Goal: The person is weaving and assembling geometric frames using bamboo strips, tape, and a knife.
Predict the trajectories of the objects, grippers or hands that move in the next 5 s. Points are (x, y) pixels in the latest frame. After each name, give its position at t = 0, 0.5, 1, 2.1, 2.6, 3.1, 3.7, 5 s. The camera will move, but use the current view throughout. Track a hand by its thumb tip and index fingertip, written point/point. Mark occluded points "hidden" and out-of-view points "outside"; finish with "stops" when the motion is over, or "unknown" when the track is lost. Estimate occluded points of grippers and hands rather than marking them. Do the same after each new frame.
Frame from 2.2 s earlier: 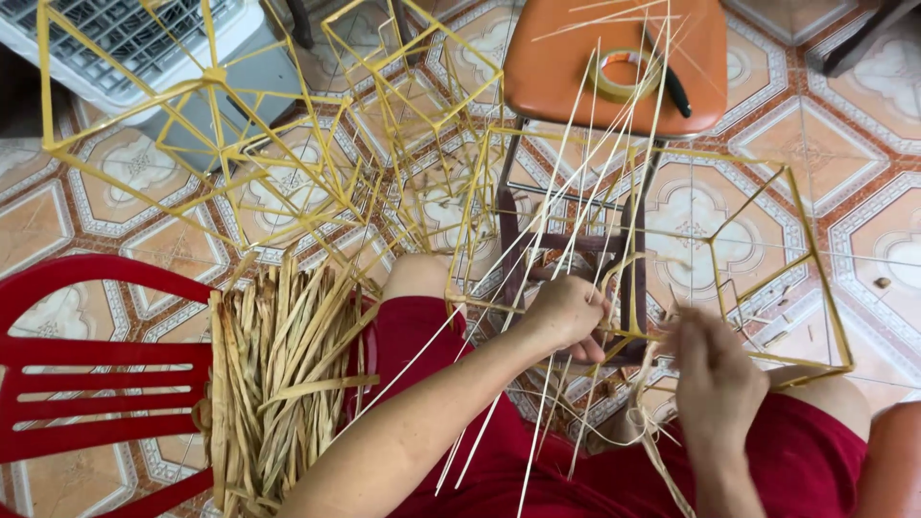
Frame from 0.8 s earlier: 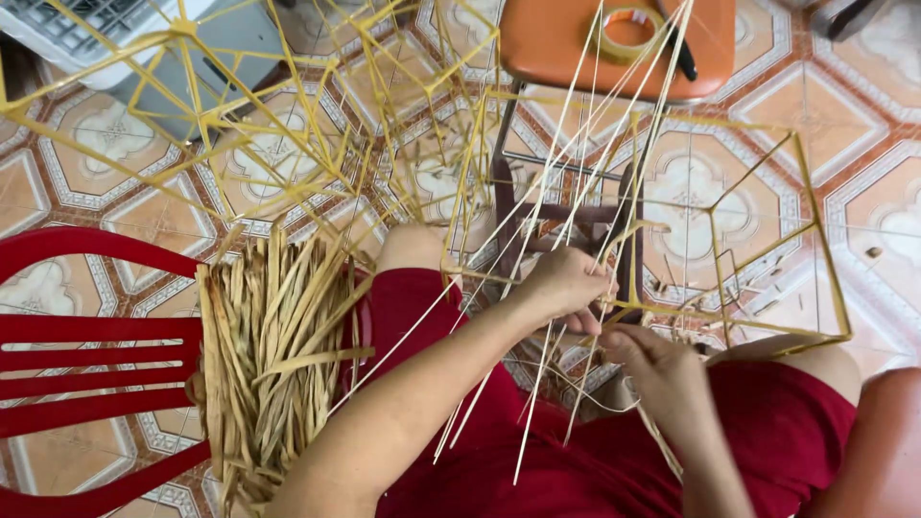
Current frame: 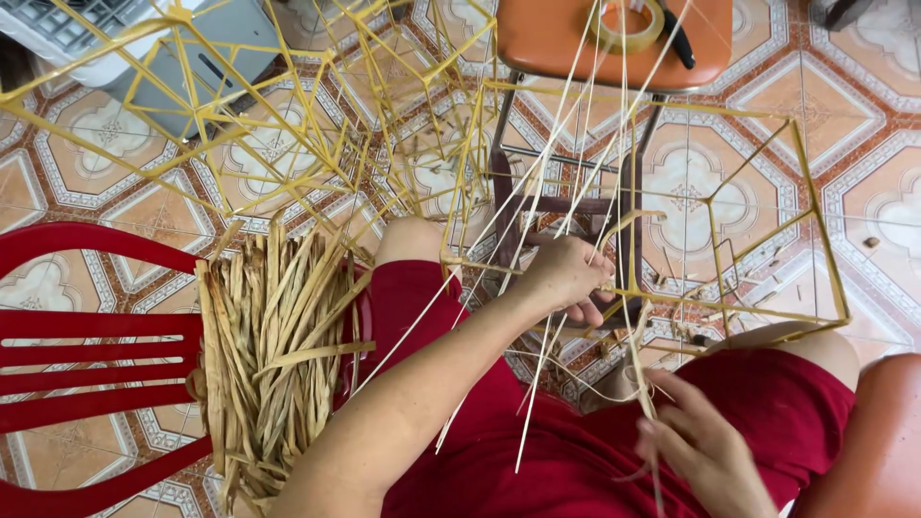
black-handled knife: (676, 36) (676, 36) (676, 36) (679, 60) outside outside (654, 335) (636, 356)
thin bamboo strip: (643, 403) (601, 374) (552, 341) (537, 272) (582, 271) (616, 326) (636, 303) (633, 317)
left hand: (604, 270)/(607, 276) (609, 273)/(609, 266) (616, 257)/(603, 224) (504, 243)/(523, 234) (544, 223)/(556, 192) (618, 313)/(626, 273) (619, 349)/(621, 308) (612, 347)/(628, 309)

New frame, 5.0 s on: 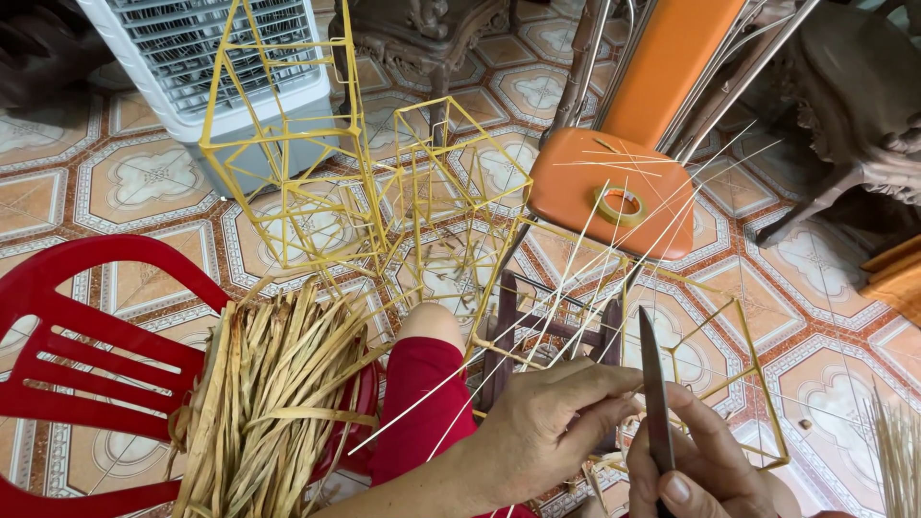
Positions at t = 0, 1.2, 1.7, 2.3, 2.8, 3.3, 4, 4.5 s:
black-handled knife: (656, 406) (654, 393) (760, 363) (730, 386) (705, 392) (689, 387) (695, 394) (732, 378)
thin bamboo strip: (638, 396) (638, 378) (718, 368) (688, 357) (692, 307) (693, 244) (684, 273) (705, 271)
left hand: (630, 408)/(645, 379) (635, 389)/(651, 365) (716, 389)/(720, 364) (747, 315)/(726, 288) (811, 215)/(766, 229) (761, 123)/(741, 141) (710, 231)/(698, 245) (710, 241)/(708, 261)
right hand: (675, 488)/(659, 392) (674, 459)/(657, 372) (800, 417)/(764, 318) (751, 402)/(714, 330) (705, 393)/(679, 332) (700, 422)/(673, 351) (718, 432)/(665, 352) (755, 409)/(697, 319)

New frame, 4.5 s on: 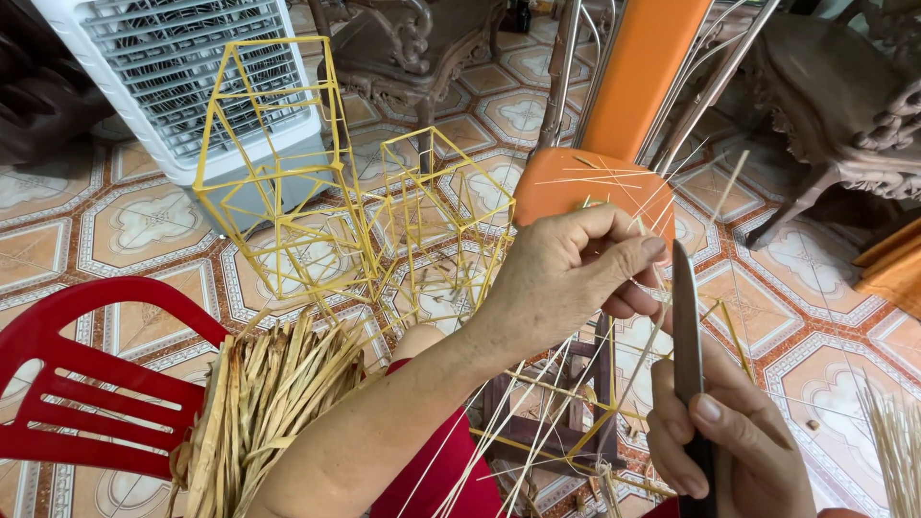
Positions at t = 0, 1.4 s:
black-handled knife: (689, 371) (657, 395)
left hand: (652, 245)/(655, 264) (641, 231)/(641, 250)
right hand: (709, 398)/(659, 319) (657, 429)/(649, 341)

